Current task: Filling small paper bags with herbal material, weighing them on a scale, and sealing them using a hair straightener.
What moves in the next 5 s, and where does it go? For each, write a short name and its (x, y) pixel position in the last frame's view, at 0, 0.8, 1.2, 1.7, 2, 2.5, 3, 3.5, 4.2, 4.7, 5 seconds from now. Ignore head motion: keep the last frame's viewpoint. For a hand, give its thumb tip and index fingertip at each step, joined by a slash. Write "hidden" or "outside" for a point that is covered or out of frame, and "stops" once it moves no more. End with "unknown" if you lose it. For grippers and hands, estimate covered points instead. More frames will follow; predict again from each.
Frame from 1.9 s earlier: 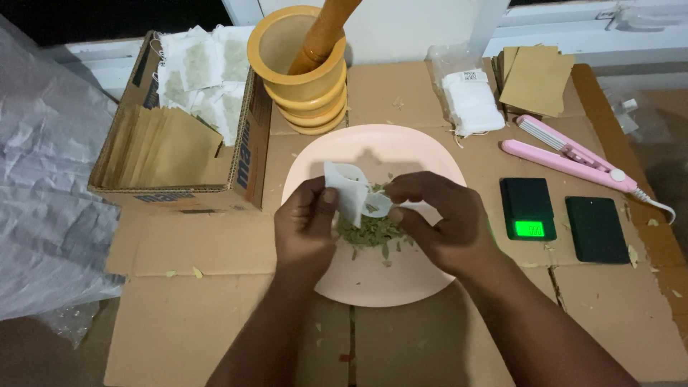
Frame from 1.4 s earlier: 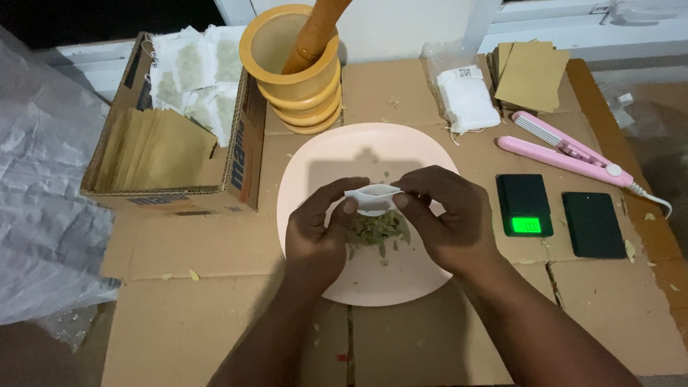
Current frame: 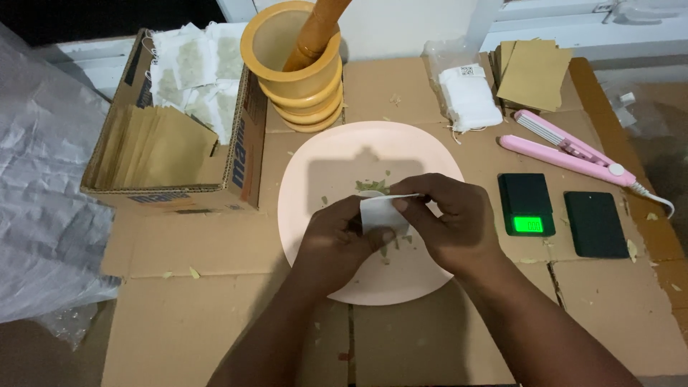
small white tea bag: (383, 214) (425, 178) (547, 164) (538, 186) (535, 186) (532, 188) (532, 188) (532, 188) (532, 188) (523, 192) (524, 192)
left hand: (379, 220)/(381, 200) (363, 210)/(364, 197) (366, 212)/(368, 205) (364, 209)/(365, 203) (364, 209)/(366, 204) (359, 206)/(361, 202) (358, 206)/(360, 201) (358, 206)/(360, 202) (358, 208)/(360, 202) (352, 204)/(354, 196) (345, 204)/(347, 193)
right hand: (400, 197)/(394, 188) (437, 179)/(446, 128) (565, 162)/(585, 117) (553, 183)/(562, 138) (553, 182)/(536, 147) (592, 158)/(601, 140) (598, 155)/(604, 141) (601, 157)/(606, 140) (594, 157)/(591, 143) (527, 156)/(513, 152) (524, 159)/(507, 162)

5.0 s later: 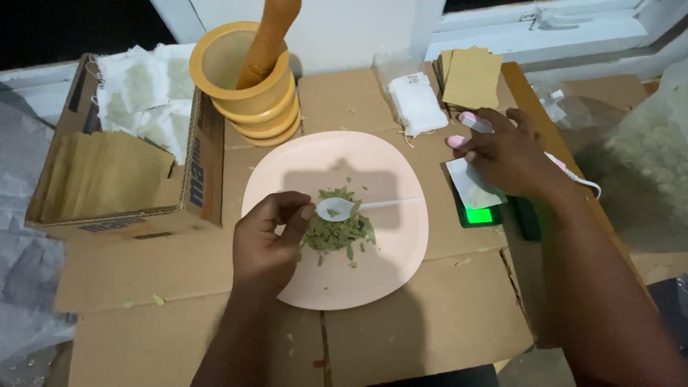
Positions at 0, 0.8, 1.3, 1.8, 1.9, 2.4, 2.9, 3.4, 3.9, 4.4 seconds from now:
small white tea bag: (473, 185) (311, 200) (298, 195) (294, 196) (301, 199) (307, 207) (308, 204) (316, 189) (321, 191) (320, 193)
white plastic spoon: (363, 205) (360, 205) (358, 205) (359, 178) (361, 162) (357, 181) (350, 191) (356, 178) (355, 180) (355, 185)
left hand: (306, 211)/(308, 199) (310, 211)/(303, 192) (276, 195)/(278, 193) (268, 195)/(278, 195) (274, 196)/(279, 195) (284, 206)/(293, 197) (284, 202)/(293, 183) (296, 206)/(289, 184) (295, 206)/(293, 184) (291, 205)/(290, 184)
right hand: (469, 155)/(456, 159) (325, 179)/(310, 180) (380, 208)/(366, 196) (378, 183)/(368, 174) (382, 169)/(377, 159) (386, 176)/(367, 172) (372, 188)/(358, 183) (385, 171)/(369, 170) (379, 177)/(363, 173) (370, 187)/(361, 176)

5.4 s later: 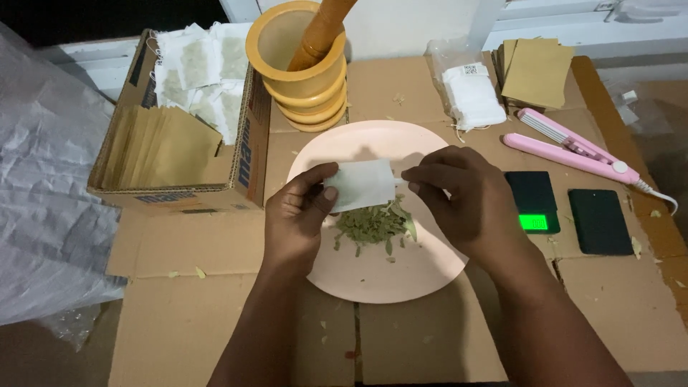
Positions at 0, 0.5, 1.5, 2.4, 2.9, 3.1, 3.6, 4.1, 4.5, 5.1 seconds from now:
small white tea bag: (361, 185) (361, 183) (331, 162) (361, 190) (374, 190) (376, 189) (378, 195) (468, 162) (549, 170) (544, 177)
white plastic spoon: (399, 181) (402, 179) (424, 161) (393, 207) stops
left hand: (333, 191)/(333, 170) (333, 191)/(331, 169) (312, 181)/(299, 154) (360, 202)/(366, 183) (354, 201)/(366, 183) (357, 202)/(365, 192) (357, 204)/(366, 204) (347, 194)/(348, 181) (354, 197)/(355, 186) (352, 195)/(355, 185)
right hand: (416, 184)/(406, 173) (420, 181)/(413, 172) (451, 160)/(443, 153) (389, 191)/(385, 191) (399, 181)/(398, 188) (399, 180)/(398, 189) (404, 180)/(400, 183) (499, 155)/(494, 153) (569, 161)/(569, 162) (565, 169)/(564, 180)

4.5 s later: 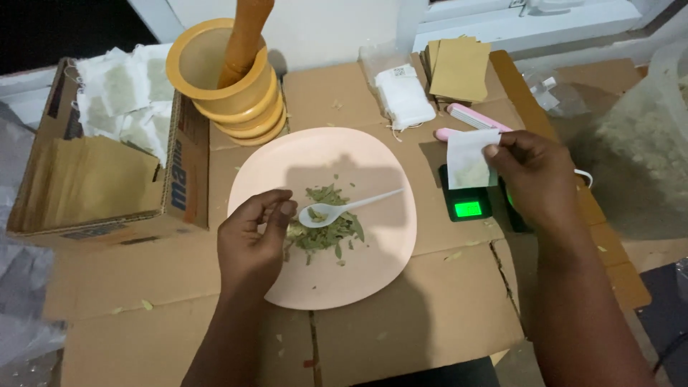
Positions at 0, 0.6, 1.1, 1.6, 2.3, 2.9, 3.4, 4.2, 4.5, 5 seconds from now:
small white tea bag: (472, 159) (470, 166) (458, 171) (458, 171) (458, 171) (458, 171) (458, 171) (456, 176) (459, 175) (331, 183)
left hand: (289, 206)/(291, 195) (287, 205)/(292, 195) (288, 204)/(293, 195) (288, 204)/(292, 196) (289, 204)/(293, 196) (287, 205)/(293, 195) (288, 205)/(292, 196) (278, 205)/(282, 194) (279, 205)/(284, 196) (292, 217)/(274, 181)
right hand: (488, 149)/(489, 150) (487, 156)/(488, 167) (496, 148)/(500, 144) (500, 145)/(500, 146) (497, 143)/(497, 147) (497, 147)/(501, 142) (496, 147)/(494, 145) (452, 149)/(446, 146) (448, 143)/(447, 140) (345, 147)/(340, 158)

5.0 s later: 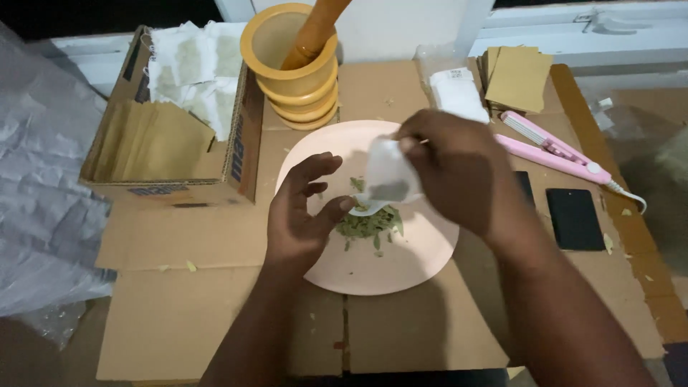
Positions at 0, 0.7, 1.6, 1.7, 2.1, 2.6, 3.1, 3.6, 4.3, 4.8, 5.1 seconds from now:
small white tea bag: (391, 172) (322, 185) (337, 201) (338, 202) (339, 204) (341, 207) (342, 207) (342, 208) (340, 206) (338, 205) (332, 196)
white plastic spoon: (373, 209) (392, 201) (399, 168) (399, 170) (399, 177) (399, 180) (400, 183) (402, 183) (399, 187) (397, 180) (408, 169)
left hand: (348, 200)/(334, 164) (314, 182)/(304, 171) (323, 185)/(329, 182) (323, 193)/(333, 185) (325, 194)/(340, 197) (328, 195)/(341, 191) (330, 195)/(343, 194) (328, 196)/(341, 190) (327, 194)/(338, 191) (320, 190)/(334, 189) (308, 185)/(322, 180)
right hand: (410, 138)/(401, 150) (400, 201)/(390, 185) (414, 161)/(405, 160) (415, 159)/(403, 157) (419, 164)/(400, 162) (416, 169)/(401, 170) (415, 178)/(401, 172) (418, 180)/(404, 174) (409, 187)/(396, 177) (410, 181)/(399, 170) (423, 170)/(412, 159)

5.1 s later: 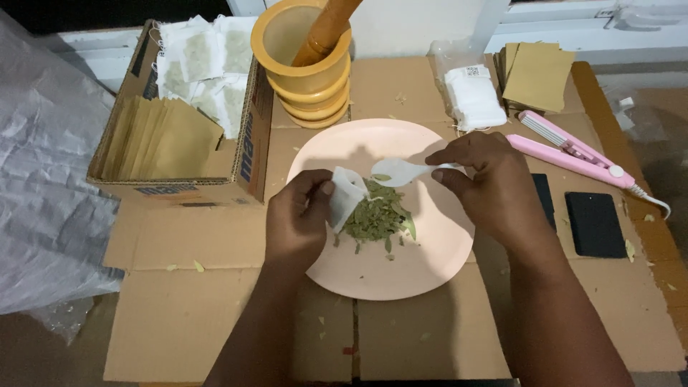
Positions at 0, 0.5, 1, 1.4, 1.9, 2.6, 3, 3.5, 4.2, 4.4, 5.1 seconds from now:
small white tea bag: (346, 198) (334, 183) (368, 198) (380, 186) (382, 192) (386, 207) (384, 206) (389, 200) (388, 198) (380, 205) (374, 203)
white plastic spoon: (423, 169) (398, 193) hidden hidden hidden hidden hidden hidden hidden hidden (414, 197)
left hand: (322, 186)/(336, 181) (317, 175)/(325, 162) (348, 191)/(358, 182) (358, 197)/(365, 177) (378, 206)/(375, 185) (373, 209)/(373, 202) (378, 210)/(377, 195) (386, 212)/(381, 188) (379, 212)/(378, 193) (362, 209)/(363, 201) (367, 201)/(350, 219)
right hand: (440, 172)/(429, 160) (409, 193)/(403, 175) (387, 187)/(378, 183) (407, 171)/(396, 174) (411, 175)/(395, 173) (399, 185)/(390, 168) (401, 185)/(394, 166) (407, 184)/(407, 158) (408, 180)/(405, 157) (404, 194)/(396, 165) (567, 198)/(526, 145)

